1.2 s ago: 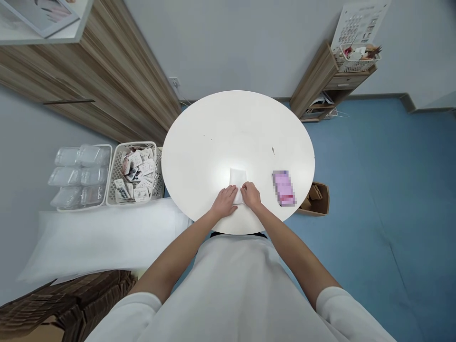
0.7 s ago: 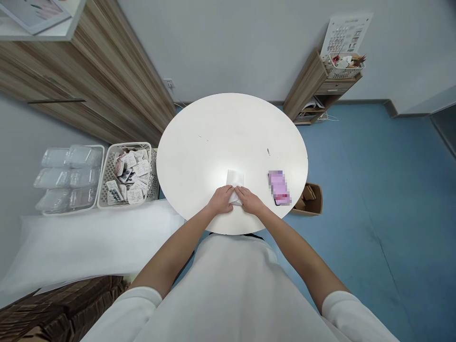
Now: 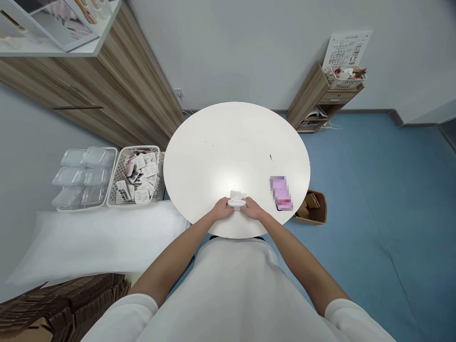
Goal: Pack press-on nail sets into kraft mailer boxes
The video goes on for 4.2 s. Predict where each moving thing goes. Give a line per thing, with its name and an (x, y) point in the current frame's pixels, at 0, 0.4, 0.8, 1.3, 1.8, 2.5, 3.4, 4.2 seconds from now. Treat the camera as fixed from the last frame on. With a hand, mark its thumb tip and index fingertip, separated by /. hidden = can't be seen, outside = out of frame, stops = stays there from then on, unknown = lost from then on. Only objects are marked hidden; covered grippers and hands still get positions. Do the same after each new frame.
white foam-wrapped nail set: (237, 200) (238, 197) (237, 197) (237, 198) (232, 195) (186, 169) (182, 165) (182, 165)
left hand: (232, 210)/(233, 207) (232, 201)/(229, 197) (231, 199)/(229, 199) (226, 196)/(223, 199) (226, 198)/(224, 196) (179, 179)/(177, 172) (178, 180)/(170, 171) (199, 221)/(198, 215)
right hand: (242, 209)/(240, 207) (243, 201)/(248, 192) (241, 200)/(247, 194) (249, 202)/(250, 199) (239, 197)/(242, 193) (191, 175)/(194, 169) (191, 177)/(198, 164) (226, 209)/(225, 202)

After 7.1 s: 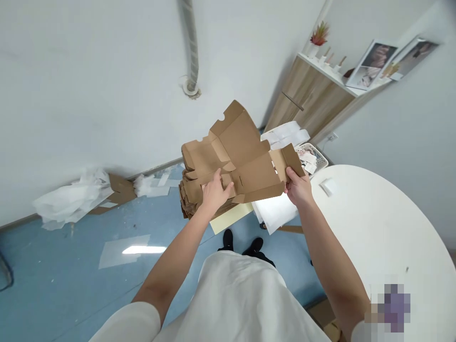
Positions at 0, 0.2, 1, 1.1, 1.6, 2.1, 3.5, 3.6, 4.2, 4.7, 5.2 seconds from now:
kraft mailer box: (249, 163) (274, 172) (361, 257) (359, 257) (348, 246) (352, 247) (346, 245) (346, 245) (348, 245) (342, 243) (341, 242)
left hand: (231, 185)/(219, 170) (248, 188)/(242, 170) (346, 238)/(352, 225) (346, 237)/(350, 224) (340, 229)/(340, 218) (335, 254)/(342, 251) (334, 253)/(357, 239) (334, 254)/(358, 239) (341, 264)/(355, 240) (332, 246)/(327, 220) (331, 237)/(330, 228)
right hand: (288, 167)/(284, 165) (314, 185)/(309, 185) (404, 305)/(393, 298) (399, 304)/(390, 293) (371, 284)/(371, 276) (381, 271)/(389, 268) (369, 278)/(366, 256) (369, 278)/(366, 256) (354, 273)/(371, 256) (344, 270)/(363, 249) (345, 270)/(361, 248)

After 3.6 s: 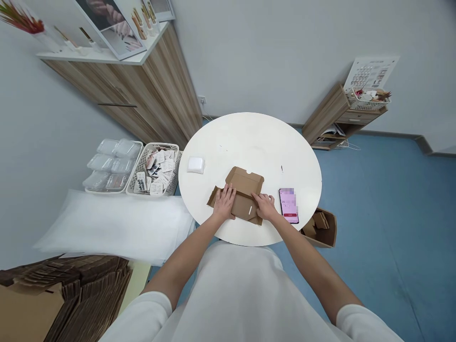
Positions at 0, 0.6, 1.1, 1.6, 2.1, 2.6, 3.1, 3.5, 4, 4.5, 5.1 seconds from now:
left hand: (233, 219)/(237, 190) (241, 221)/(237, 192) (223, 220)/(208, 201) (220, 211)/(217, 203) (223, 207)/(219, 199) (224, 204)/(224, 204) (226, 205)/(220, 198) (235, 221)/(234, 193) (236, 219)/(234, 192) (237, 219)/(233, 192) (232, 212)/(224, 196)
right hand: (262, 209)/(252, 194) (248, 221)/(248, 196) (247, 222)/(244, 195) (247, 222)/(243, 195) (247, 223)/(242, 196) (248, 224)/(242, 197) (247, 221)/(242, 195) (246, 220)/(241, 194) (264, 211)/(272, 197) (250, 211)/(254, 199) (257, 206)/(259, 204)

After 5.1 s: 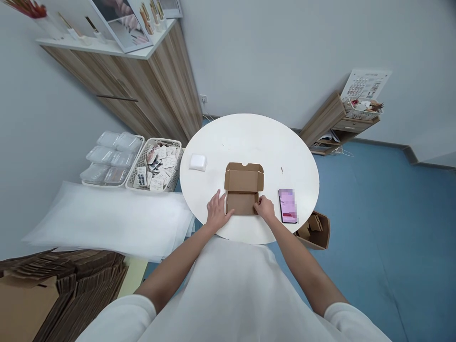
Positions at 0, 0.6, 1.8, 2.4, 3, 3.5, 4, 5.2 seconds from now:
white foam-wrapped nail set: (197, 162) (197, 162) (197, 162) (200, 167) (225, 198) (250, 201) (248, 201) (246, 196)
kraft mailer box: (243, 191) (249, 191) (251, 187) stops
left hand: (233, 209)/(226, 194) (232, 209)/(233, 203) (192, 176)/(187, 172) (194, 169)/(194, 165) (218, 201)/(217, 194) (243, 207)/(243, 196) unknown
right hand: (258, 205)/(259, 203) (261, 205)/(263, 201) (210, 186)/(211, 178) (206, 169)/(208, 167) (232, 202)/(234, 197) (258, 205)/(258, 203) (256, 209)/(254, 204) (270, 189)/(269, 184)

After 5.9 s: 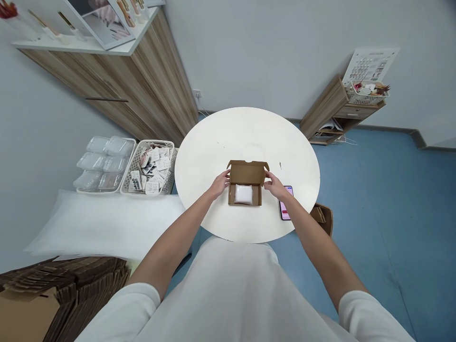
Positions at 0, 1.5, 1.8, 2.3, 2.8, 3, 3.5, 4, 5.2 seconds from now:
kraft mailer box: (247, 183) (246, 198) (247, 203) (246, 199) (246, 198) (246, 197) (245, 197) (245, 198) (246, 202)
left hand: (228, 179)/(233, 171) (232, 206)/(232, 195) (240, 211)/(236, 202) (237, 200)/(234, 200) (233, 203)/(232, 189) (231, 203)/(232, 190) (232, 203)/(232, 191) (231, 196)/(231, 193) (238, 207)/(230, 203)
right hand: (266, 187)/(262, 173) (260, 206)/(263, 201) (265, 203)/(264, 204) (263, 192)/(262, 198) (263, 188)/(261, 195) (262, 187)/(261, 194) (262, 194)/(260, 192) (262, 197)/(261, 195) (258, 209)/(260, 202)

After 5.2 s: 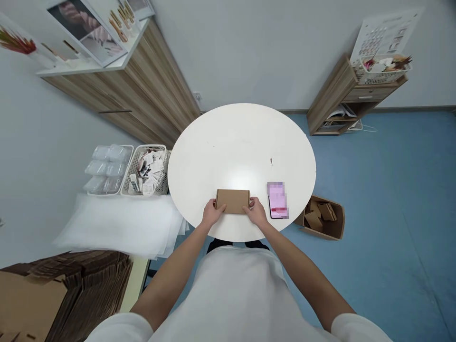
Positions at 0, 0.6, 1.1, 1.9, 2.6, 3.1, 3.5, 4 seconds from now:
kraft mailer box: (233, 200) (231, 199) (240, 198) (388, 226) hidden hidden hidden hidden
left hand: (225, 206)/(219, 202) (218, 196)/(217, 195) (223, 194)/(225, 189) (370, 225)/(357, 211) (233, 218)/(234, 214) (183, 224)/(185, 216) (150, 209)/(151, 207) (106, 190)/(130, 185)
right hand: (245, 208)/(249, 200) (246, 200)/(251, 194) (255, 209)/(259, 197) (381, 251)/(391, 247) (261, 216)/(260, 212) (197, 216)/(194, 211) (175, 205)/(172, 202) (136, 183)/(130, 182)

